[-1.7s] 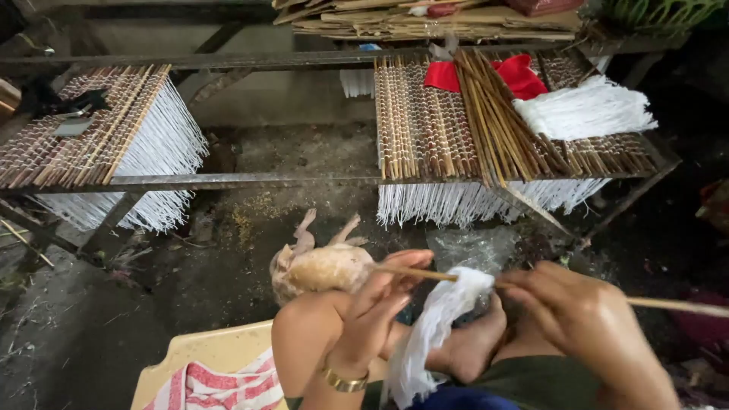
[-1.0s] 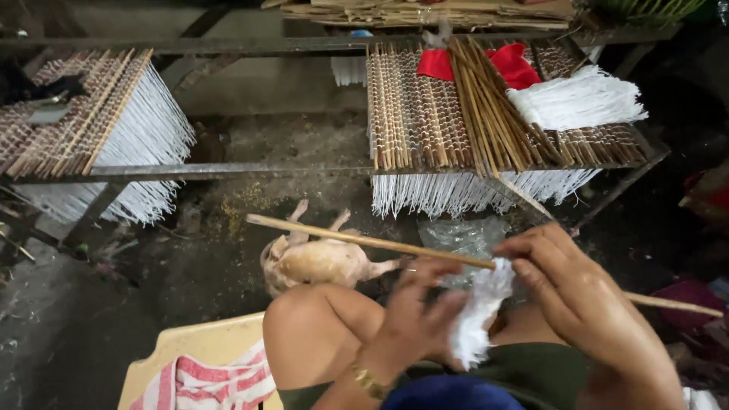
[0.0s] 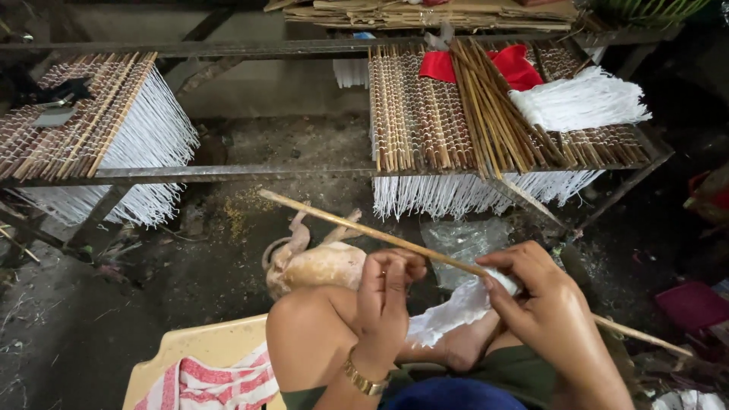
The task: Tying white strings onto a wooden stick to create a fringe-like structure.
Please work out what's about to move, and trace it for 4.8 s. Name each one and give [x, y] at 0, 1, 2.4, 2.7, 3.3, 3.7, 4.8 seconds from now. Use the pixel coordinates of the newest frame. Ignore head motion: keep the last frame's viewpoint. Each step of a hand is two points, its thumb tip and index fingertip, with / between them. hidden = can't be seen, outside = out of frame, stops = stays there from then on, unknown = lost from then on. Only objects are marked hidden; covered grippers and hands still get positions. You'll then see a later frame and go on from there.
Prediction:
long wooden stick: [475, 270] [449, 267] [450, 266] [452, 268] [455, 268] [449, 268] [474, 273]
left hand: [396, 265]/[407, 264] [463, 288]/[469, 290] [459, 287]/[471, 276] [462, 294]/[465, 289] [437, 289]/[441, 285] [459, 288]/[451, 283] [413, 275]/[418, 276]
right hand: [488, 281]/[481, 265] [477, 285]/[472, 270] [494, 270]/[480, 271] [474, 284]/[484, 275] [474, 280]/[487, 279] [475, 285]/[484, 276] [479, 281]/[490, 274]

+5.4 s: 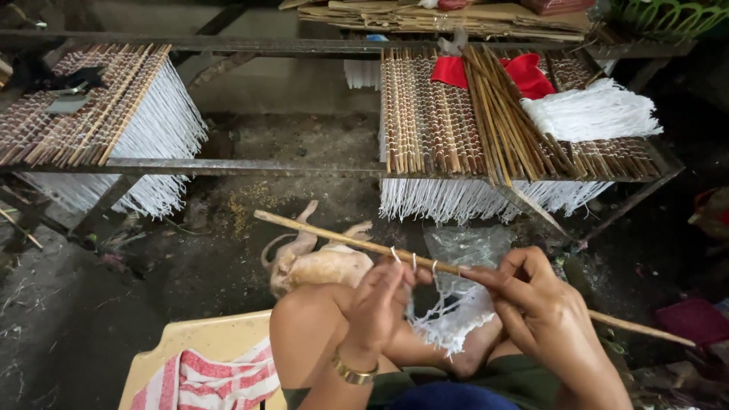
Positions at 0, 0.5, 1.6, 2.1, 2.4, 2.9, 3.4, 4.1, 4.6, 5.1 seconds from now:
long wooden stick: [474, 273] [472, 265] [505, 173] [459, 245] [429, 236] [417, 231] [397, 234] [397, 230] [391, 231] [416, 240]
bundle of white strings: [462, 312] [449, 309] [533, 256] [473, 297] [473, 288] [472, 300] [468, 293] [476, 295] [469, 303] [473, 303]
left hand: [397, 270]/[412, 283] [325, 237]/[341, 252] [396, 260]/[401, 265] [420, 239]/[434, 231] [462, 265]/[468, 264] [410, 248]/[417, 246] [461, 276]/[455, 278] [474, 284]/[475, 293] [470, 281]/[473, 283] [437, 270]/[446, 263]
right hand: [496, 295]/[467, 270] [494, 281]/[494, 264] [549, 205]/[549, 189] [519, 269]/[511, 253] [499, 267]/[497, 252] [490, 266]/[495, 259] [501, 266]/[482, 260] [486, 277]/[483, 260] [493, 278]/[485, 264] [492, 275]/[489, 262]

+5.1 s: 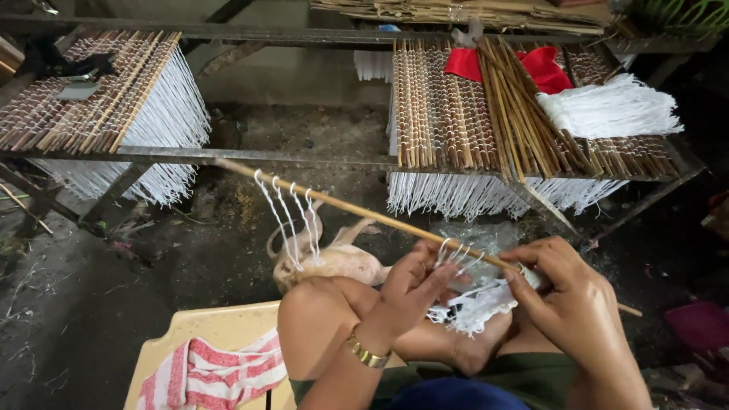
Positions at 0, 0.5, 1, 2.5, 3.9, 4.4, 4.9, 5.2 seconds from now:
long wooden stick: [428, 236] [429, 238] [439, 234] [463, 228] [388, 211] [385, 207] [391, 205] [392, 213]
bundle of white strings: [486, 302] [484, 304] [473, 305] [478, 278] [476, 279] [485, 282] [485, 284] [474, 281]
left hand: [451, 267]/[459, 259] [444, 256]/[437, 251] [367, 220]/[378, 236] [436, 218]/[454, 217] [463, 258]/[471, 261] [475, 265]/[485, 264] [480, 272]/[482, 271] [448, 254]/[456, 245]
right hand: [508, 274]/[504, 261] [507, 272]/[504, 261] [508, 270]/[504, 257] [519, 257]/[518, 240] [499, 260]/[501, 252] [484, 264]/[503, 258] [513, 255]/[509, 260] [495, 263]/[507, 261]

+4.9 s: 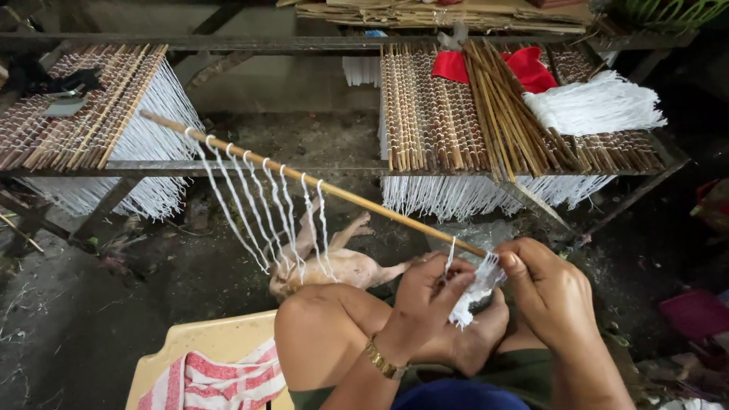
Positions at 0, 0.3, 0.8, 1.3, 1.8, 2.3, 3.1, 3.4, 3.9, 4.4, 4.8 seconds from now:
long wooden stick: [382, 211] [384, 220] [384, 213] [385, 219] [385, 222] [390, 224] [381, 220] [406, 226] [425, 217] [456, 130] [405, 217]
bundle of white strings: [478, 287] [467, 284] [476, 291] [464, 288] [459, 289] [461, 293] [472, 294] [460, 289] [477, 277] [551, 222] [466, 279]
left hand: [472, 276]/[475, 275] [440, 259]/[448, 249] [476, 280]/[476, 268] [440, 267]/[437, 256] [432, 259]/[428, 253] [408, 254]/[419, 247] [416, 245]/[423, 265] [350, 224]/[355, 233] [347, 220]/[359, 236] [374, 260]/[376, 268] [448, 232]/[465, 225]
right hand: [505, 256]/[501, 261] [488, 266]/[500, 262] [495, 265]/[499, 260] [500, 265]/[501, 258] [499, 266]/[502, 260] [501, 266]/[504, 260] [488, 264]/[495, 260] [502, 264]/[508, 257] [517, 245]/[524, 236] [581, 172]/[583, 171] [511, 256]/[510, 243]

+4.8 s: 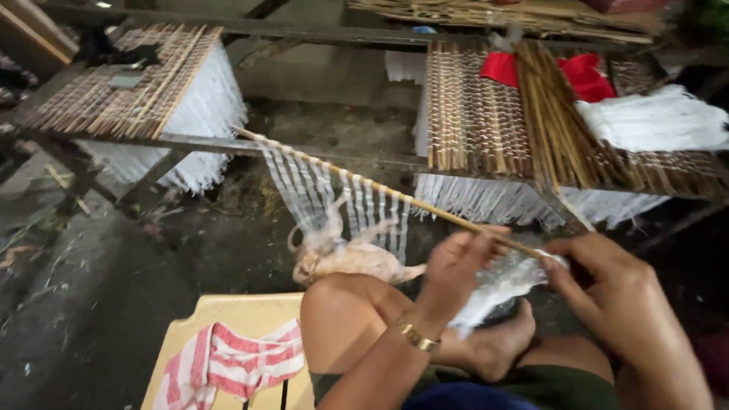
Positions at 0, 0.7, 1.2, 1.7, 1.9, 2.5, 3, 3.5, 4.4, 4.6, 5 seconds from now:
long wooden stick: [444, 215] [418, 212] [415, 205] [414, 199] [411, 204] [412, 195] [402, 203] [410, 203] [402, 190] [397, 193] [403, 198]
bundle of white strings: [501, 285] [507, 295] [507, 293] [507, 290] [511, 293] [507, 292] [507, 300] [499, 299] [502, 308] [509, 304] [502, 301]
left hand: [487, 234]/[505, 230] [500, 263]/[510, 264] [500, 267]/[509, 268] [504, 271]/[508, 264] [497, 264]/[508, 266] [488, 265]/[487, 256] [493, 272]/[504, 271] [469, 254]/[484, 258] [499, 275]/[515, 283] [520, 287]/[524, 281] [468, 258]/[475, 248]
right hand: [553, 266]/[553, 253] [538, 274]/[544, 268] [532, 277]/[538, 268] [526, 276]/[541, 267] [525, 274]/[543, 273] [532, 275]/[548, 274] [526, 273]/[539, 277] [540, 276]/[540, 273] [543, 271]/[532, 264] [525, 279]/[535, 271] [534, 274]/[537, 272]

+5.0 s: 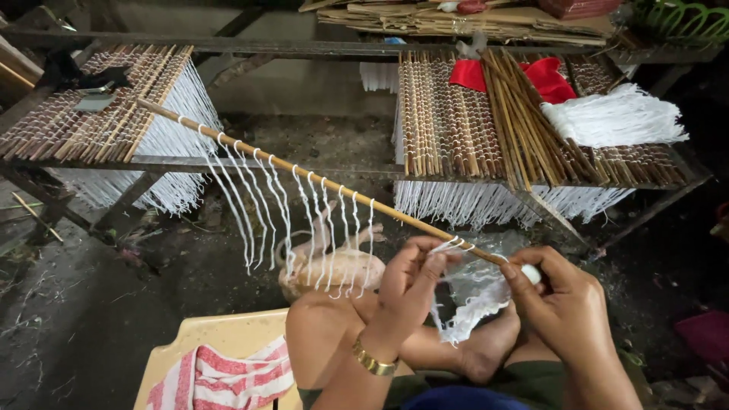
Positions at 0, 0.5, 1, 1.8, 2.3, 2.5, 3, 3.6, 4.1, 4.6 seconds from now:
long wooden stick: [378, 206] [376, 218] [384, 206] [403, 217] [473, 143] [478, 174] [492, 218] [490, 220] [413, 211] [389, 221]
bundle of white strings: [481, 300] [477, 303] [478, 294] [485, 286] [561, 249] [570, 256] [572, 298] [569, 302] [513, 284] [482, 291]
left hand: [443, 260]/[450, 250] [448, 263]/[447, 266] [421, 234]/[428, 253] [394, 230]/[394, 246] [368, 266]/[381, 276] [377, 230]/[377, 220] [384, 209]/[388, 176] [356, 203]/[359, 174] [524, 286]/[521, 269] [464, 265]/[474, 269]
right hand: [508, 272]/[512, 269] [508, 278]/[493, 258] [505, 271]/[491, 255] [513, 265]/[509, 254] [615, 194]/[609, 190] [621, 215]/[614, 215] [614, 266]/[609, 253] [608, 270]/[604, 261] [549, 265]/[534, 253] [510, 272]/[505, 261]

